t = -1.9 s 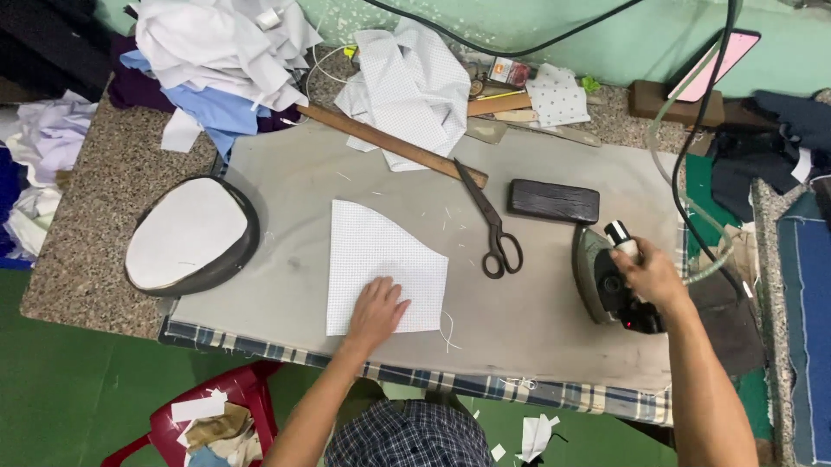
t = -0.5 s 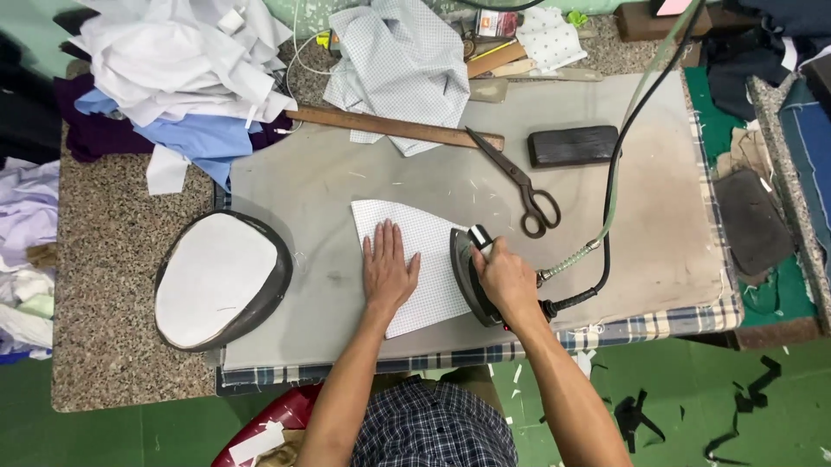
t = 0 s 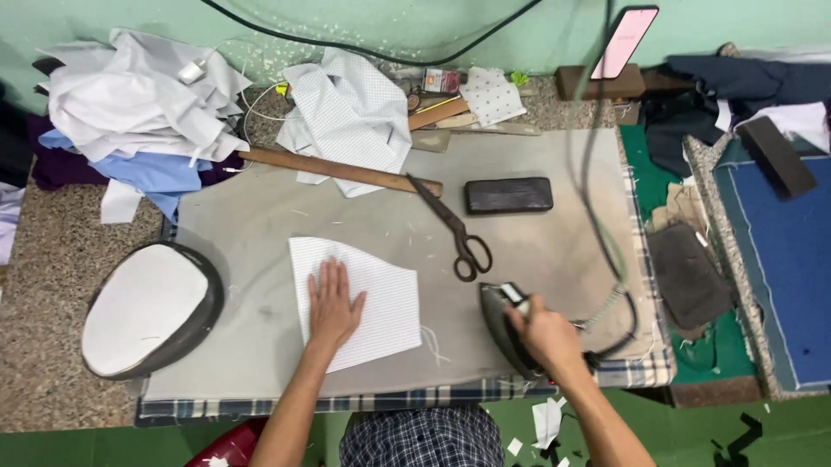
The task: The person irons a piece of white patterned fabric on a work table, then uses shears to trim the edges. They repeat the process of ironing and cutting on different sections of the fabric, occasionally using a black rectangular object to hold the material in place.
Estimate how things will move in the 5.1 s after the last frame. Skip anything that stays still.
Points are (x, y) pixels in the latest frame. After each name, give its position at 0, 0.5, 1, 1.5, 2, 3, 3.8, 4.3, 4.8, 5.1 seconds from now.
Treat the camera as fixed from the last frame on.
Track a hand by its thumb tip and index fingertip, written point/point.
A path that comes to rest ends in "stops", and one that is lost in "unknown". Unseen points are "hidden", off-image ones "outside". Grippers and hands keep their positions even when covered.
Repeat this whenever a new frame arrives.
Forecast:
steam iron: (517, 328) (593, 269) stops
large dark shears: (454, 228) (454, 228) (454, 219) (484, 344) (454, 411) (447, 426) (509, 335) (526, 282) (497, 216) (497, 216)
black rectangular block: (508, 196) (508, 196) (508, 196) (508, 196) (508, 196) (508, 196) (508, 196) (509, 193) (270, 280) (250, 310)
left hand: (365, 293)/(343, 265) (499, 285)/(480, 249) (400, 338)/(388, 321) (331, 331)/(319, 323) (351, 348)/(337, 333) (340, 300)/(324, 291) (433, 273)/(425, 247) (500, 218)/(507, 183) (290, 301)/(259, 282) (271, 328)/(239, 313)
right hand: (507, 310)/(530, 314) (616, 300)/(617, 268) (479, 266)/(468, 236) (470, 386)/(478, 367) (446, 464)/(446, 442) outside (503, 382)/(523, 359) (517, 323)/(538, 302) (565, 292)/(608, 257) (607, 302)/(620, 257)

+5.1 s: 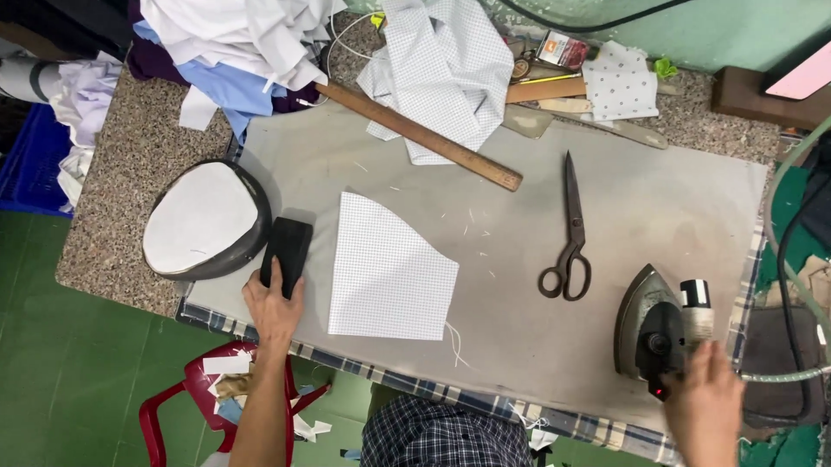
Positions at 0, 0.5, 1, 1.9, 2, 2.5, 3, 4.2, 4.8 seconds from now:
steam iron: (662, 333) (584, 361) (421, 297) (357, 279) (366, 282) (486, 362) (653, 334) (662, 340) (662, 340)
large dark shears: (573, 233) (573, 233) (573, 233) (573, 233) (573, 233) (573, 233) (573, 233) (494, 390) (432, 436)
black rectangular block: (286, 257) (278, 268) (278, 268) (277, 272) (282, 272) (408, 301) (441, 267) (348, 259) (348, 259)
left hand: (301, 280)/(275, 257) (403, 313)/(399, 294) (392, 282)/(391, 250) (286, 287)/(278, 261) (289, 289)/(282, 263) (413, 325)/(419, 297) (444, 291)/(457, 267) (386, 296)/(376, 271) (412, 353)/(411, 307)
right hand: (664, 379)/(705, 338) (596, 351)/(635, 341) (407, 279)/(438, 282) (343, 263)/(369, 266) (350, 266)/(378, 272) (485, 350)/(513, 352) (657, 339)/(704, 325) (469, 444)/(470, 408) outside

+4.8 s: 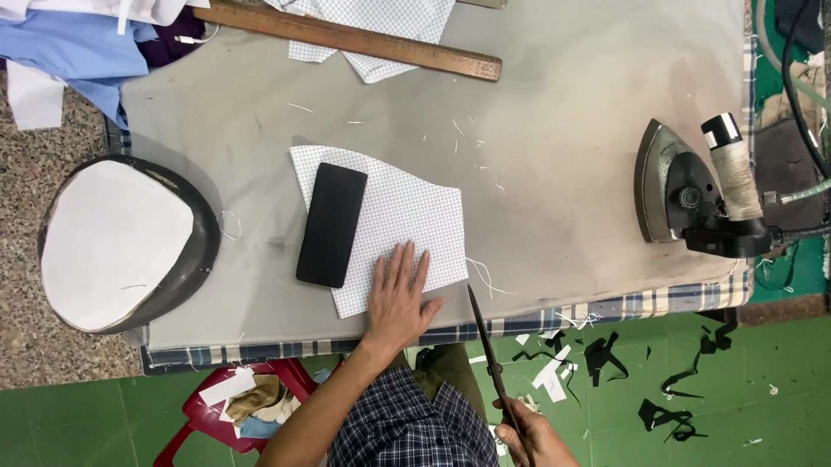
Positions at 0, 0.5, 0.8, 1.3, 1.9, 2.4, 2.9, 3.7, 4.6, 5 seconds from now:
large dark shears: (495, 372) (477, 358) (480, 352) (477, 336) (477, 335) (476, 335) (473, 311) (469, 307) (463, 275) (500, 322)
left hand: (445, 299)/(426, 251) (447, 286)/(447, 260) (449, 283)/(458, 271) (452, 283)/(460, 274) (452, 284)/(460, 274) (452, 284)/(460, 273) (452, 286)/(458, 276) (449, 286)/(457, 275) (450, 289)/(453, 274) (457, 291)/(453, 276)
right hand: (496, 422)/(489, 407) (491, 399)/(467, 392) (485, 397)/(470, 391) (476, 380)/(471, 371) (472, 376)/(472, 378) (472, 378)/(474, 387) (471, 351)/(465, 343) (465, 352)/(458, 345) (454, 315)/(450, 318) (490, 366)/(482, 357)

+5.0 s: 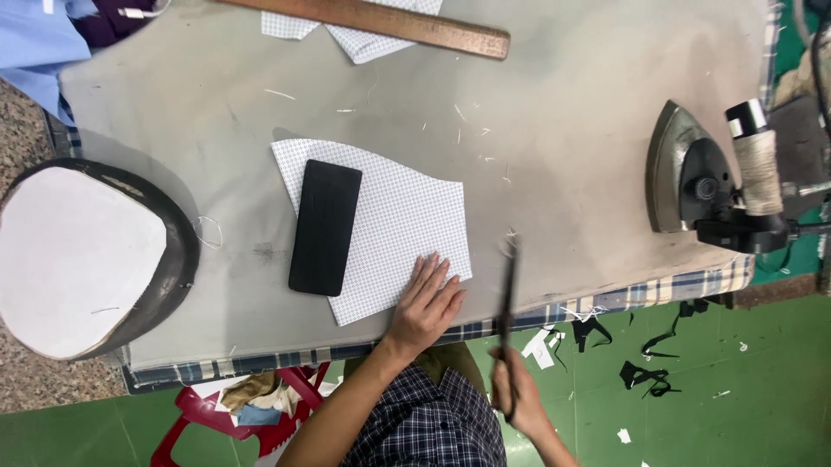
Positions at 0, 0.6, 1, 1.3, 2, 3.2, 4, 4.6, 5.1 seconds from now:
large dark shears: (506, 320) (552, 300) (536, 246) (536, 242) (546, 199) (542, 205) (537, 254) (541, 254) (625, 221)
black rectangular block: (325, 228) (325, 228) (325, 228) (325, 228) (325, 228) (325, 228) (325, 228) (330, 214) (506, 152)
left hand: (464, 293)/(460, 279) (466, 288)/(462, 277) (495, 278)/(449, 273) (495, 275)/(446, 268) (492, 274)/(448, 269) (491, 275)/(449, 270) (404, 268)/(352, 259) (370, 254)/(335, 228) (505, 188)/(516, 147)
right hand: (497, 365)/(487, 353) (564, 342)/(563, 329) (567, 275)/(556, 278) (567, 270)/(561, 275) (589, 224)/(588, 213) (588, 221)/(588, 228) (565, 284)/(554, 288) (544, 289)/(539, 292) (599, 269)/(607, 243)

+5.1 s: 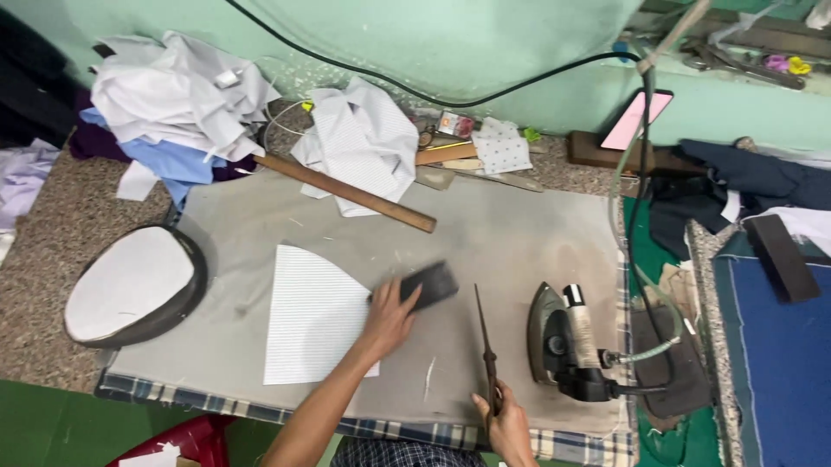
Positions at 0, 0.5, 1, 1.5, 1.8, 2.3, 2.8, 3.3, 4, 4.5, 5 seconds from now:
steam iron: (565, 341) (565, 341) (565, 341) (565, 341) (565, 341) (565, 341) (565, 341) (562, 340) (559, 341) (536, 360) (542, 353)
large dark shears: (490, 357) (441, 277) (431, 252) stops
black rectangular block: (418, 289) (454, 216) (454, 216) (454, 216) (454, 216) (454, 216) (454, 216) (458, 215) (260, 286) (232, 300) (232, 300)
white checked fabric piece: (318, 318) (318, 318) (324, 315) (313, 386) (353, 320) stops
left hand: (413, 313)/(420, 285) (354, 360)/(352, 346) (286, 352)/(273, 356) (290, 362)/(288, 368) (306, 278)/(308, 282) (308, 357)/(310, 361) (299, 366)/(289, 356) (453, 222)/(473, 202) (272, 301)/(258, 276) (398, 343)/(393, 329) (396, 332)/(388, 315)
right hand: (474, 398)/(492, 383) (439, 318)/(455, 288) (332, 395)/(331, 354) (359, 387)/(344, 372) (429, 307)/(416, 296) (400, 357)/(393, 352) (491, 385)/(497, 368) (585, 393)/(593, 354) (560, 316)/(583, 319) (536, 336)/(564, 336) (531, 394)/(567, 362)

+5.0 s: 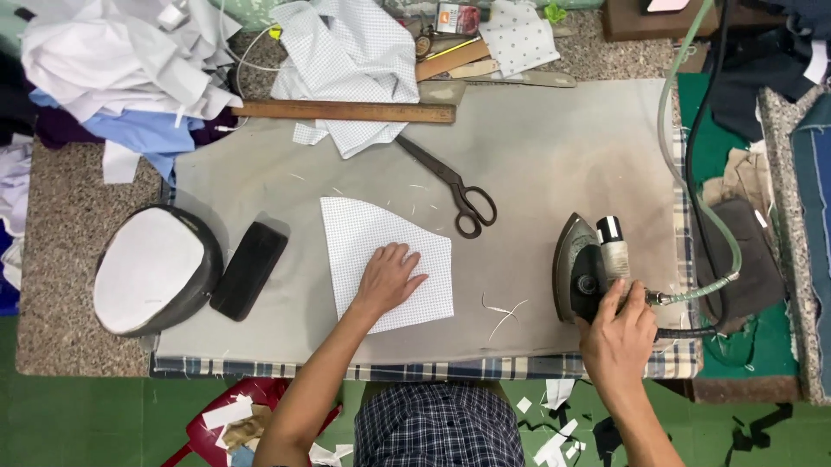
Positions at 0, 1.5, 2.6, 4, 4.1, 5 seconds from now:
steam iron: (591, 275) (306, 227) (299, 250) (319, 284) (323, 262) (343, 217)
black rectangular block: (249, 270) (254, 176) (271, 184) (291, 187) (282, 194) (334, 292)
left hand: (426, 275)/(415, 259) (271, 187)/(252, 161) (279, 205)/(295, 173) (300, 208)/(316, 173) (295, 213)/(299, 176) (352, 307)/(339, 285)
right hand: (581, 319)/(622, 282) (297, 208)/(327, 215) (285, 228)/(315, 234) (304, 271)/(337, 270) (308, 244)/(334, 252) (307, 199)/(334, 191)

